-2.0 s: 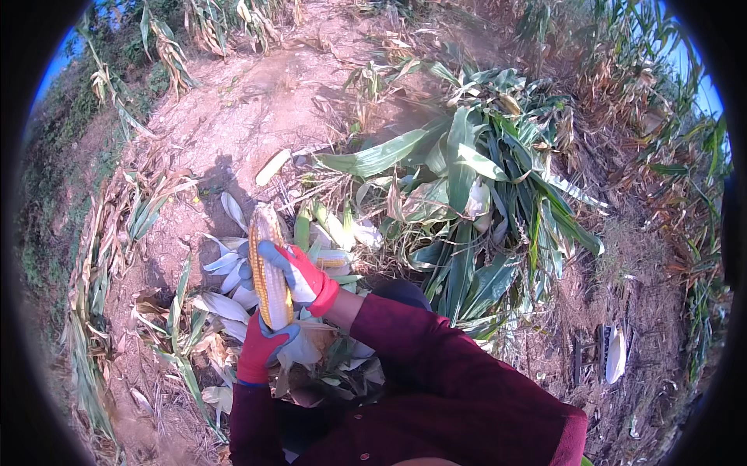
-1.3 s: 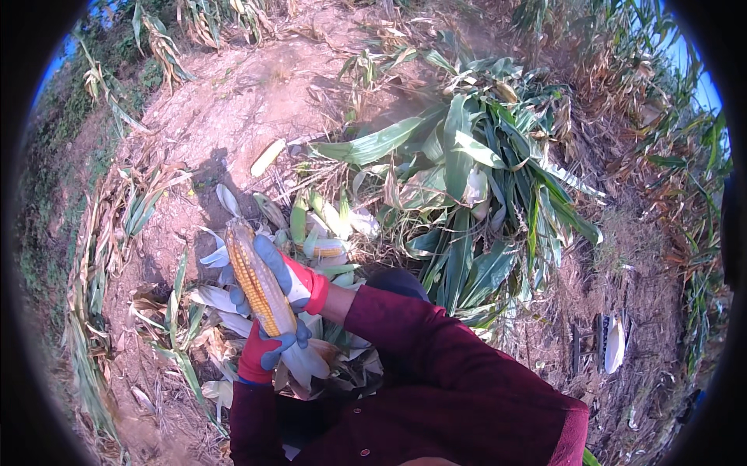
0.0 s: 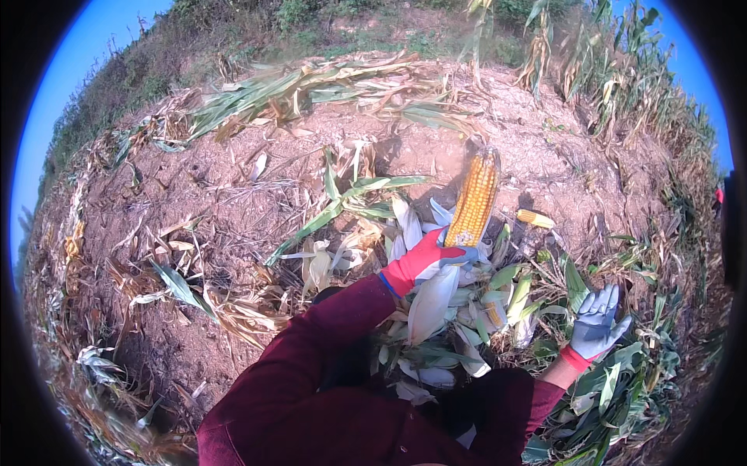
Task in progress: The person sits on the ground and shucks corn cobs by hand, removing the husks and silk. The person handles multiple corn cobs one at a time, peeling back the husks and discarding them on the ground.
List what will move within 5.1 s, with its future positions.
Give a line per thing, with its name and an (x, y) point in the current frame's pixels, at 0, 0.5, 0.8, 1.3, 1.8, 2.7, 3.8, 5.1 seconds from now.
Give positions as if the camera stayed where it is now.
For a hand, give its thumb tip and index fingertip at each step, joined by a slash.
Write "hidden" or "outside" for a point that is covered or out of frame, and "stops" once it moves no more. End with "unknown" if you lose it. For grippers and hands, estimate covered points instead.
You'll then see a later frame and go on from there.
yellow corn cob: (474, 200) (471, 195) (469, 196) (473, 211) (513, 276) (501, 274) (489, 276) (489, 267)
bunch of white corn husks: (432, 303) (440, 302) (455, 320) (440, 309) (439, 316) (435, 330) hidden (430, 320)
left hand: (468, 253)/(474, 242) (474, 241)/(476, 221) (481, 235)/(485, 233) (474, 251)/(475, 239) (483, 308)/(478, 265) (481, 308)/(485, 290) (460, 302)/(470, 260) (466, 293)/(467, 271)
right hand: (627, 319)/(617, 286) (503, 368)/(489, 363) (493, 373)/(479, 370) (581, 293)/(560, 263) (577, 268)/(541, 243) (506, 269)/(503, 256) (533, 283)/(532, 280) (522, 270)/(520, 267)

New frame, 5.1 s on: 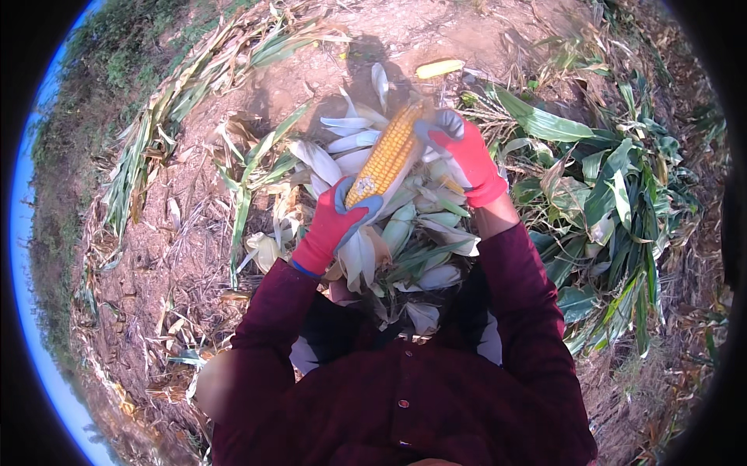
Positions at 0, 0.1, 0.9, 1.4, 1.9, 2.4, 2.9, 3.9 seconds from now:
yellow corn cob: (386, 157) (392, 161) (382, 150) (384, 154) (386, 154) (329, 133) (284, 115) (365, 177)
bunch of white corn husks: (360, 254) (354, 252) (355, 249) (347, 248) (350, 250) (364, 244) (312, 200) (316, 103)
left hand: (377, 202)/(367, 177) (379, 207)/(366, 177) (369, 199)/(360, 174) (369, 205)/(357, 171) (369, 206)/(361, 174) (315, 159)/(336, 167) (295, 162)/(265, 139) (334, 151)/(359, 150)
right hand: (422, 138)/(420, 135) (435, 136)/(439, 136) (438, 131)/(429, 126) (431, 134)/(425, 126) (435, 133)/(427, 130) (398, 215)/(400, 212) (433, 134)/(431, 122) (374, 207)/(379, 173)

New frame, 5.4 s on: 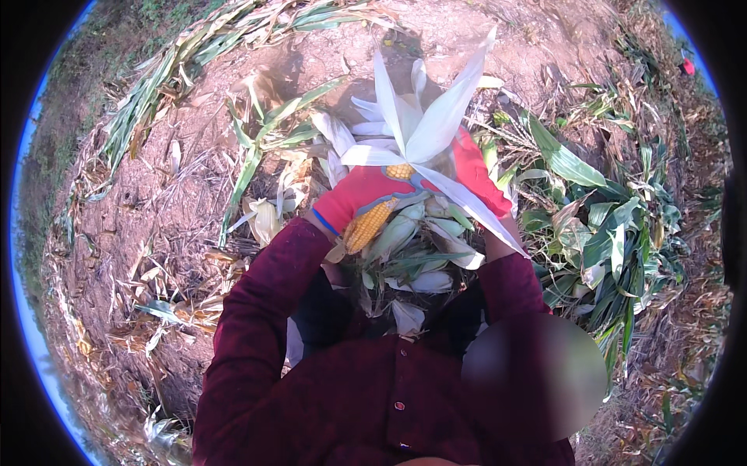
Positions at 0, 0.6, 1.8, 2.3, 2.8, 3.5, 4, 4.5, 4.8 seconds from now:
yellow corn cob: (373, 216) (369, 236) (368, 220) (296, 164) (349, 165) (381, 179) (363, 176) (362, 178) (376, 196)
bunch of white corn husks: (426, 128) (378, 152) (419, 139) (264, 86) (294, 104) (286, 118) (289, 119) (285, 126) (291, 118)
left hand: (408, 189)/(408, 173) (417, 205)/(423, 190) (376, 213)/(401, 188) (225, 118)/(277, 101) (296, 115)/(329, 105) (313, 103)/(339, 97) (277, 102)/(290, 101) (273, 113)/(303, 106) (274, 104)/(324, 97)
right hand: (421, 183)/(444, 128) (403, 198)/(401, 157) (556, 135)/(549, 125) (507, 138)/(484, 131) (376, 181)/(379, 166) (392, 220)/(379, 203) (346, 215)/(367, 183) (367, 221)/(382, 180) (393, 221)/(372, 217)

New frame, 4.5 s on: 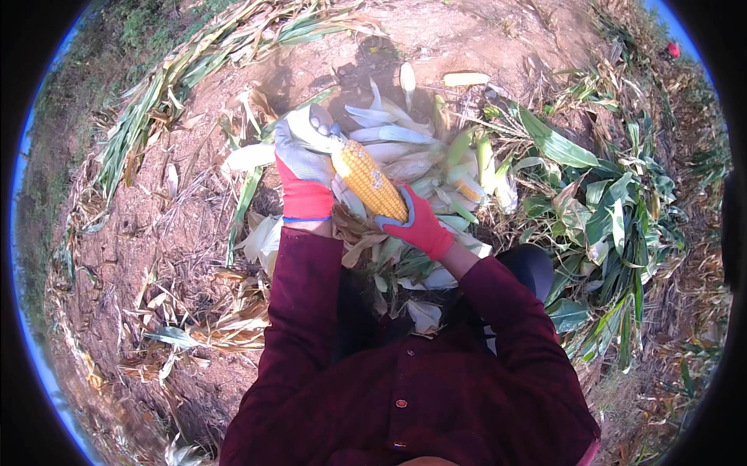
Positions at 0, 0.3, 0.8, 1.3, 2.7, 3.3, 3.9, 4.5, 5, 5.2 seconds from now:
yellow corn cob: (369, 181) (388, 197) (374, 200) (377, 207) (458, 96) stops
corn ear in pale husk: hidden hidden hidden hidden hidden (444, 277) (444, 277) (422, 279) (421, 284) (408, 293)
bunch of white corn husks: (292, 134) (300, 125) (287, 132) (295, 141) (280, 233) stops
left hand: (282, 121)/(311, 112) (284, 111)/(333, 102) (273, 117)/(302, 117) (278, 128)/(307, 123) (220, 142)/(242, 128) (237, 133)/(253, 120) (245, 125)/(259, 116) (253, 121)/(272, 111) (253, 116)/(276, 104) (257, 115)/(281, 103)
right hand: (382, 220)/(392, 180) (410, 217)/(386, 216) (406, 208)/(384, 208) (376, 232)/(368, 225) (377, 241)/(375, 247) (393, 287)/(400, 281) (418, 293)/(426, 293) (433, 293)/(443, 276) (436, 297)/(436, 278) (427, 302)/(425, 282)

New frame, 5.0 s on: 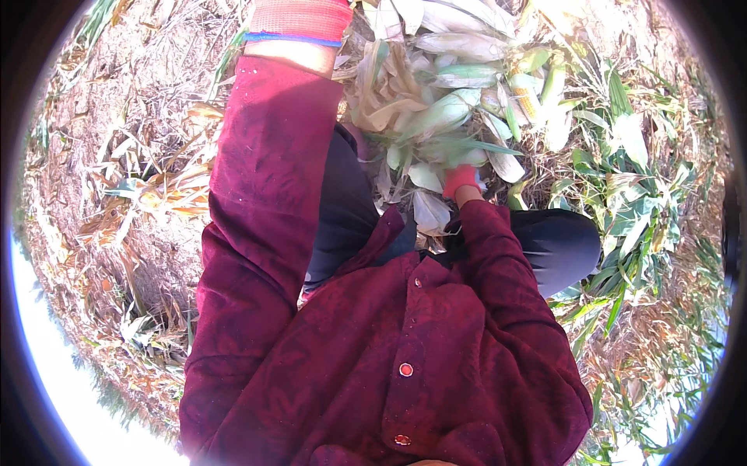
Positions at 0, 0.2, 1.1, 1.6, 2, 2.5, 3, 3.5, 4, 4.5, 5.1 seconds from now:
corn ear in pale husk: (434, 175) (420, 180) (607, 88) (578, 66) (563, 42) (569, 60) (556, 26) (559, 25) (559, 46) (593, 67) (584, 119)
long pale husk leaves: hidden hidden hidden hidden hidden hidden hidden hidden outside (586, 106) (632, 126)
right hand: (445, 196)/(450, 174) (436, 198)/(440, 174) (578, 91)/(608, 69) (610, 111)/(609, 87) (676, 181)/(665, 142) (565, 92)/(561, 101) (649, 141)/(645, 140) (528, 79)/(526, 51) (571, 81)/(575, 60) (604, 118)/(607, 91) (636, 127)/(636, 109)

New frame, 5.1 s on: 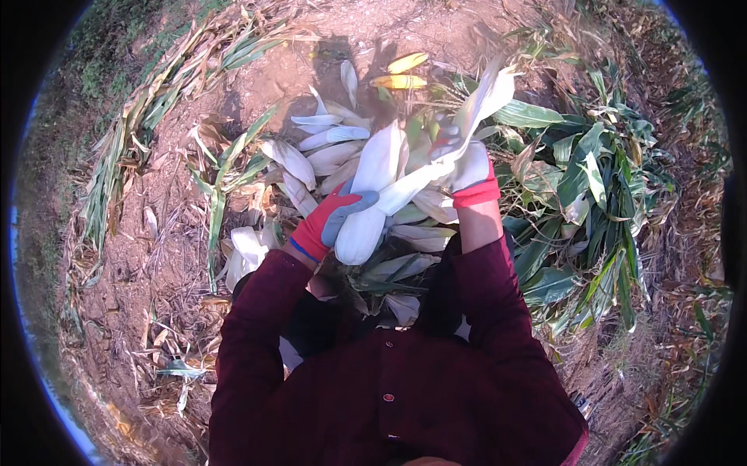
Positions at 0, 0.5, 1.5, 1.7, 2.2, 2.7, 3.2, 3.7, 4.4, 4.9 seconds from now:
corn ear in pale husk: (370, 192) (267, 163) (345, 160) (344, 170) (392, 150) (392, 148) (363, 158) (352, 153) (346, 152) (315, 135)
long pale husk leaves: (469, 122) (603, 183) (548, 177) stops
white husk leaf: hidden hidden hidden hidden hidden hidden hidden hidden (380, 161) (578, 132)
left hand: (367, 195)/(378, 179) (255, 154)/(280, 148) (316, 142)/(326, 139) (306, 146)/(321, 143) (216, 140)/(238, 133) (332, 166)/(345, 164) (371, 192)/(365, 156) (361, 182)/(346, 150) (344, 153)/(362, 151) (307, 129)/(326, 127)
right hand: (459, 125)/(442, 116) (599, 164)/(581, 149) (344, 223)/(335, 200) (347, 219)/(333, 205) (409, 136)/(384, 129) (403, 129)/(387, 123) (382, 138)/(380, 129) (385, 136)/(379, 129) (410, 134)/(397, 130) (562, 150)/(543, 135)

